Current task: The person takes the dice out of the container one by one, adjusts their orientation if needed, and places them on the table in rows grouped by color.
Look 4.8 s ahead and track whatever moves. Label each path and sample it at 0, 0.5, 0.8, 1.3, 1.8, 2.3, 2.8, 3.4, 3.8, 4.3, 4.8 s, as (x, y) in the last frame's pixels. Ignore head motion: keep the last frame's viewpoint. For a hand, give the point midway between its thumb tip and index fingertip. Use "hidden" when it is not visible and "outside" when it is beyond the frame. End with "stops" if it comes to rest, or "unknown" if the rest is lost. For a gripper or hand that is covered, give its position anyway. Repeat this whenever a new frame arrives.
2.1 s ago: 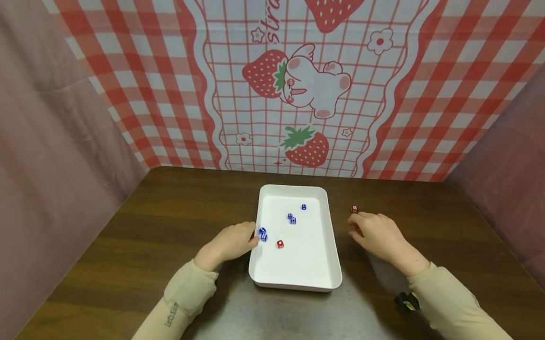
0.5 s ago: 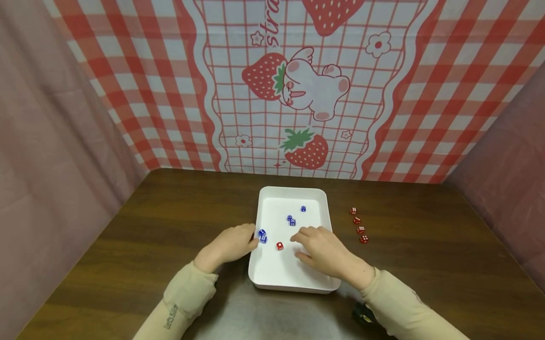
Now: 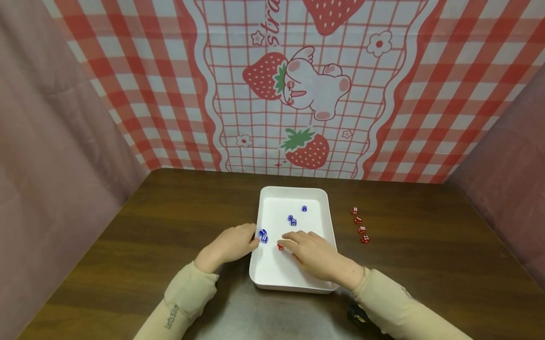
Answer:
red die: (280, 247) (280, 249) (288, 256) (292, 257) (300, 253) (309, 249) (322, 243) (339, 234) (352, 233) (364, 239) (369, 249)
right hand: (289, 246) (288, 250) (291, 255) (296, 256) (302, 251) (311, 248) (323, 242) (339, 234) (354, 233) (366, 237) (372, 247)

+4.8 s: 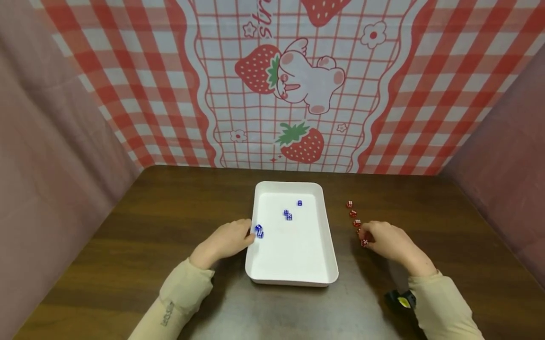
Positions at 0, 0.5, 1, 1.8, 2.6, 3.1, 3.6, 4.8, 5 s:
right hand: (367, 240) (368, 242) (361, 233) (326, 221) (294, 212) (278, 215) (268, 230) (264, 233) (265, 233)

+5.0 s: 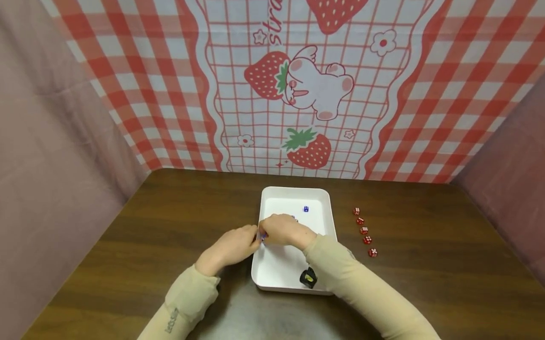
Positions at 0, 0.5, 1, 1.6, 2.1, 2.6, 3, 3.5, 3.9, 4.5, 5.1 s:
blue die: (264, 237) (266, 236) (275, 234) (290, 225) (301, 217) (314, 213) (326, 207) (337, 203) (347, 203) (358, 206) (366, 208)
right hand: (271, 238) (274, 239) (280, 234) (294, 223) (304, 215) (317, 211) (329, 207) (341, 202) (351, 201) (363, 204) (372, 207)

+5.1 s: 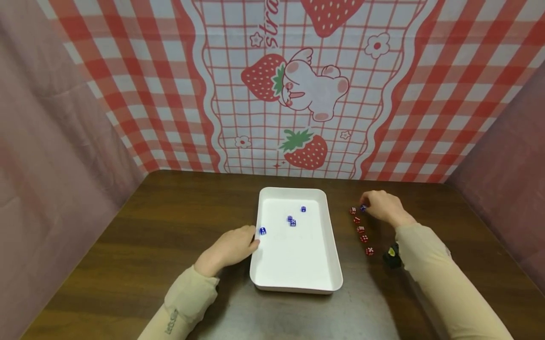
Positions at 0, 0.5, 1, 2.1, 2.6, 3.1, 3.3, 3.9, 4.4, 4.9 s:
right hand: (368, 206) (369, 210) (370, 208) (337, 197) (318, 206) (307, 209) (306, 210) (308, 213) stops

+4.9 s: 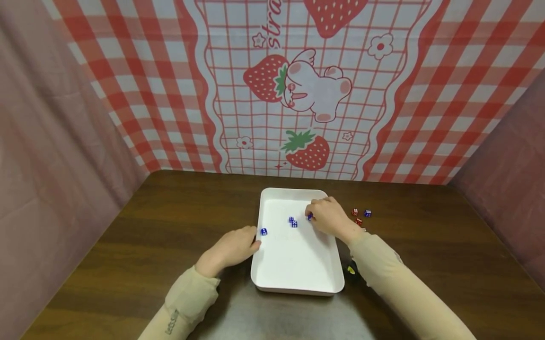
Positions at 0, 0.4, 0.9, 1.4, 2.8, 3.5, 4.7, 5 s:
blue die: (310, 216) (313, 216) (320, 215) (325, 213) (357, 210) (365, 217) hidden hidden
right hand: (313, 216) (315, 216) (322, 216) (327, 214) (358, 210) (369, 216) (373, 219) (369, 215)

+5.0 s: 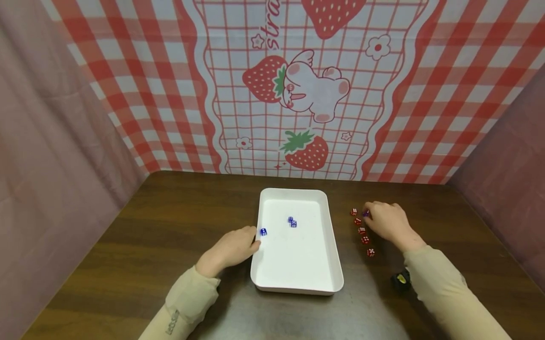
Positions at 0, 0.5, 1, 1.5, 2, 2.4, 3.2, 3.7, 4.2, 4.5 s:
blue die: (294, 224) (294, 224) (294, 224) (294, 224) (294, 224) (294, 224) (297, 228) (300, 228) (304, 225) (307, 225)
right hand: (368, 215) (346, 215) (327, 214) (312, 217) (302, 221) (297, 223) (300, 228) (303, 228) (307, 225) (309, 225)

